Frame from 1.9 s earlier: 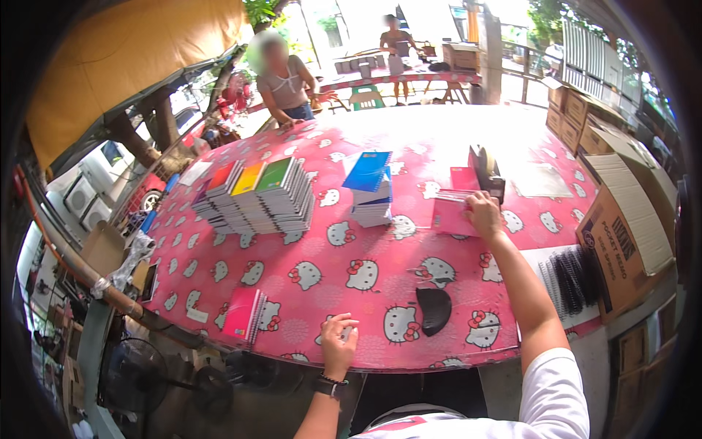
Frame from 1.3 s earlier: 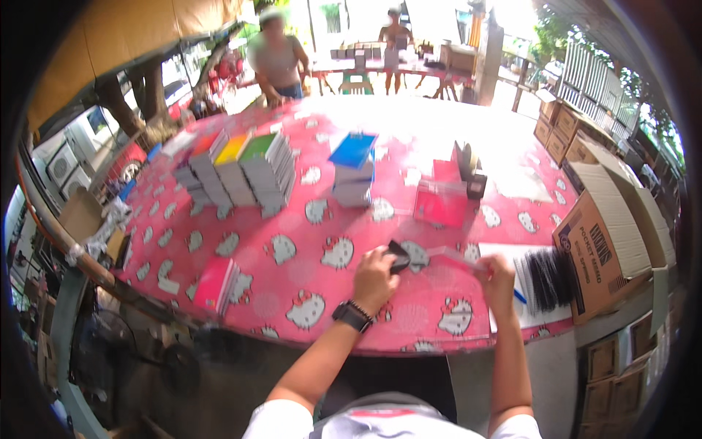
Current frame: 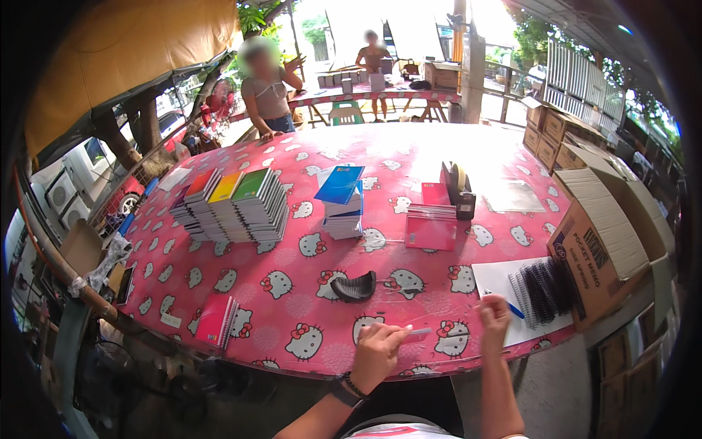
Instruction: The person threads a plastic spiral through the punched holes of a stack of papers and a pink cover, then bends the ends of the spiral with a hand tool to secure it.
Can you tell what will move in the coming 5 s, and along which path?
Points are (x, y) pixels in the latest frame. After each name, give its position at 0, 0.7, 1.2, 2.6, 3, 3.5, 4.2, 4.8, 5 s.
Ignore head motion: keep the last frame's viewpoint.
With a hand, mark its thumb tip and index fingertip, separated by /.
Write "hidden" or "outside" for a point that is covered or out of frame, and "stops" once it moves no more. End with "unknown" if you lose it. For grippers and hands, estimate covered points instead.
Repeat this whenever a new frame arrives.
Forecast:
pink pocket notebook: (399, 335) (383, 328) (385, 329) (390, 347) (390, 349) (383, 343) stops
black curved hand tool: (354, 286) (354, 286) (354, 286) (354, 286) (354, 286) (354, 286) (357, 287) (406, 303) (404, 301)
black plastic spiral: hidden (523, 294) (523, 290) (431, 330) (430, 337) (429, 339) (435, 344) stops
left hand: (399, 340)/(410, 327) (379, 333)/(394, 319) (384, 336)/(399, 325) (393, 341)/(396, 333) (394, 342)/(396, 334) (401, 348)/(401, 335) (416, 348)/(411, 340) stops
right hand: (479, 307)/(484, 300) (511, 311)/(519, 297) (523, 307)/(529, 299) (431, 331)/(426, 325) (430, 335)/(422, 331) (422, 339)/(428, 330) (369, 281)/(371, 264) (407, 322)/(410, 293) (403, 322)/(406, 289)

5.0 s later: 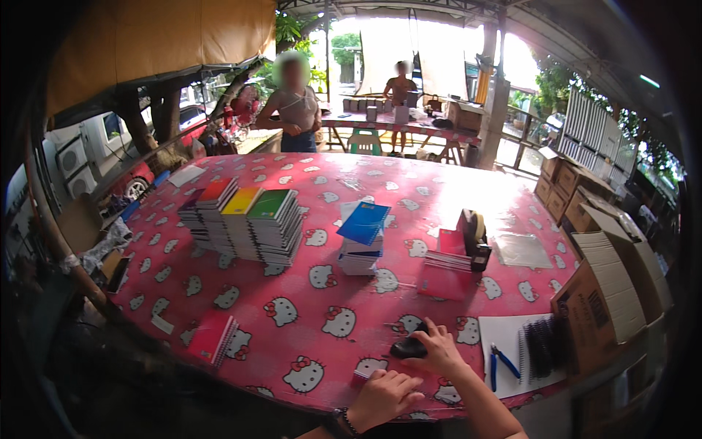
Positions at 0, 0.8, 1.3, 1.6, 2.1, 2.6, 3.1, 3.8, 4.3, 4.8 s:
black curved hand tool: (410, 346) (408, 346) (435, 388) (428, 390) (414, 377) (401, 371) (396, 361) (416, 341) stops
black plastic spiral: (439, 396) (431, 398) (424, 396) (417, 396) (417, 392) (401, 390) (396, 378) (393, 366) (387, 367) (383, 370)
left hand: (421, 395)/(414, 388) (410, 397)/(408, 388) (402, 396)/(397, 386) (402, 394)/(399, 370) (404, 394)/(396, 357) (370, 379)/(359, 358) (364, 373)/(365, 362) (376, 368)/(380, 359) (375, 369)/(376, 362) (372, 374)/(375, 367)
right hand: (405, 365)/(412, 333) (399, 360)/(407, 331) (447, 393)/(420, 386) (434, 401)/(416, 390) (415, 387)/(407, 375) (403, 382)/(393, 372) (395, 369)/(389, 359) (388, 371)/(394, 361) (387, 375)/(387, 361) (382, 377)/(385, 365)

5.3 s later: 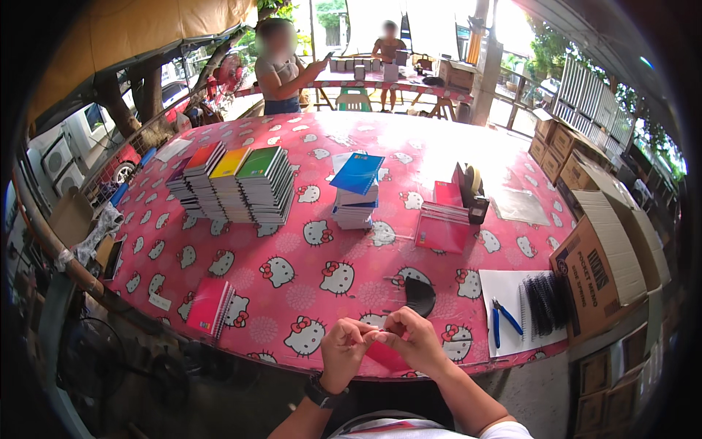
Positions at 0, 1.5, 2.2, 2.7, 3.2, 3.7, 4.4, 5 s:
pink pocket notebook: (385, 351) (210, 308) (214, 297) (208, 302) stops
pink pocket notebook: hidden hidden hidden (444, 217) (383, 314) (388, 340) (380, 333) (381, 336)
black plastic spiral: (382, 333) hidden (225, 301) (221, 307) stops
black plastic spiral: hidden hidden hidden hidden hidden (529, 307) (518, 295) (432, 337)
left hand: (375, 334)/(363, 333) (226, 285)/(206, 264) (228, 319)/(203, 275) (237, 309)/(221, 280) (370, 322)/(363, 305) (372, 340)/(382, 320) (388, 340)/(402, 332) (392, 340)/(401, 334)
right hand: (377, 336)/(385, 327) (436, 339)/(435, 336) (438, 341)/(436, 336) (448, 227)/(449, 217) (407, 314)/(409, 304) (407, 332)/(406, 325) (516, 291)/(515, 277) (430, 338)/(420, 334)

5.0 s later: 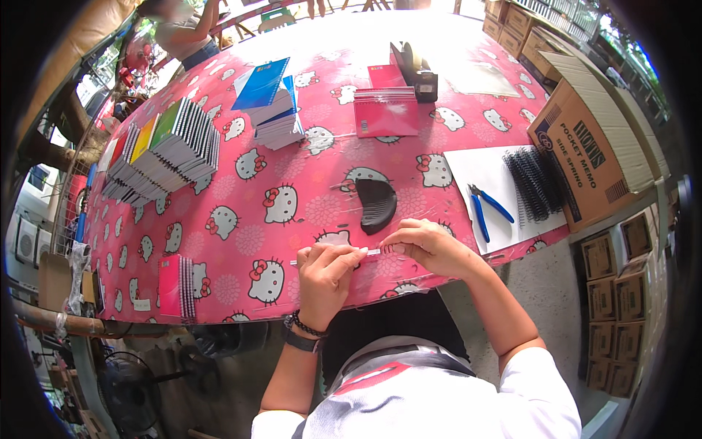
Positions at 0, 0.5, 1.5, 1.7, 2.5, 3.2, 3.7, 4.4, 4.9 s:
pink pocket notebook: (340, 260) (339, 259) (336, 264) (345, 261) (333, 267) (342, 272) (335, 269) (333, 269) (326, 271)
black curved hand tool: (376, 204) (376, 204) (388, 212) (404, 225) (381, 240) (357, 241) (340, 251) (359, 207) (359, 207)
black plastic spiral: (399, 248) (395, 249) (411, 258) (404, 253) (363, 262) (367, 267) (369, 267) (337, 253) (331, 263)
left hand: (355, 261)/(362, 252) (381, 264)/(370, 242) (384, 260)/(379, 250) (378, 260)/(365, 247) (345, 260)/(308, 231) (351, 268)/(322, 256) (352, 267)/(322, 255) (339, 258)/(331, 250) (337, 265)/(329, 256)
right hand: (401, 247)/(387, 245) (395, 250)/(379, 223) (394, 234)/(381, 206) (422, 226)/(393, 222) (396, 253)/(373, 237) (363, 253)/(353, 240) (353, 266)/(338, 247) (336, 259)/(332, 240) (332, 268)/(334, 249)

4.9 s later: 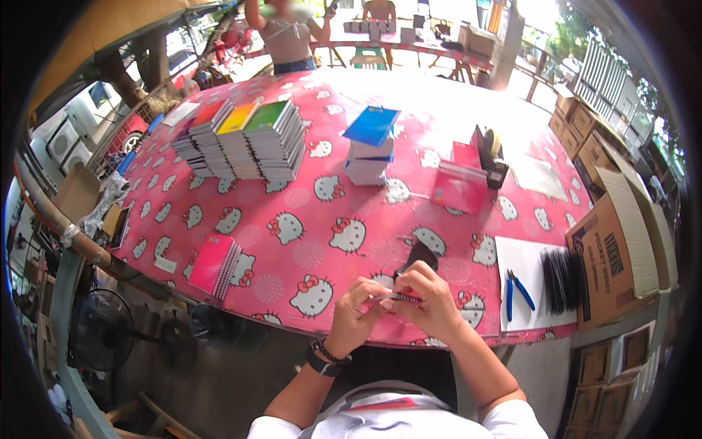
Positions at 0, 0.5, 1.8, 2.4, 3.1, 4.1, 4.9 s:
pink pocket notebook: (395, 302) (379, 295) (220, 253) (208, 263) stops
pink pocket notebook: hidden hidden hidden (456, 185) (394, 296) (382, 295) (380, 294)
black plastic spiral: (399, 296) (378, 291) (204, 246) (221, 268) stops
left hand: (388, 303)/(384, 293) (375, 290)/(361, 276) (247, 257)/(206, 240) (218, 261)/(208, 241) (373, 297)/(370, 283) (390, 301)/(405, 291) (387, 298)/(401, 289)
right hand: (387, 303)/(395, 287) (387, 291)/(387, 278) (446, 290)/(444, 286) (465, 194)/(469, 183) (415, 302)/(417, 291) (545, 270)/(550, 267) (543, 270)/(549, 262)

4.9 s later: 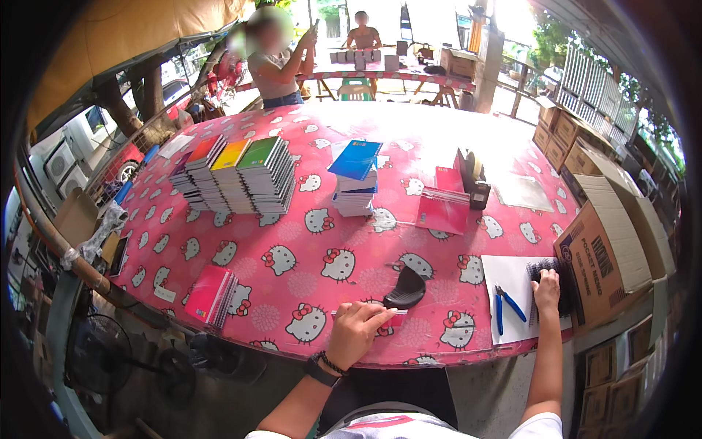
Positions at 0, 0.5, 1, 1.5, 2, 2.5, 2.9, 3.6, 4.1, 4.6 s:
pink pocket notebook: (373, 317) (374, 316) (379, 320) (376, 323) (377, 323) (366, 327) (366, 326) (369, 333) (370, 332) (361, 332)
black curved hand tool: (407, 289) (407, 289) (407, 289) (407, 289) (407, 289) (407, 289) (400, 292) (411, 331) (399, 318) (384, 317)
black plastic spiral: hidden (550, 272) (442, 315) (425, 317) (421, 320) (424, 330) (424, 335) (423, 343) (412, 342) (391, 338)
left hand: (380, 320)/(393, 311) (378, 321)/(392, 309) (379, 320)/(387, 310) (378, 325)/(389, 315) (379, 327)/(389, 316) (402, 335)/(398, 325) (404, 338)/(398, 331) (387, 342)/(383, 324) (389, 339)/(373, 294) (368, 335)/(346, 320)
right hand: (536, 282)/(541, 274) (552, 269)/(555, 262) (437, 318)/(431, 306) (425, 324)/(420, 313) (425, 325)/(418, 313) (417, 318)/(410, 301) (402, 311)/(402, 279) (420, 330)/(409, 321) (409, 325)/(403, 314) (396, 318)/(393, 311)

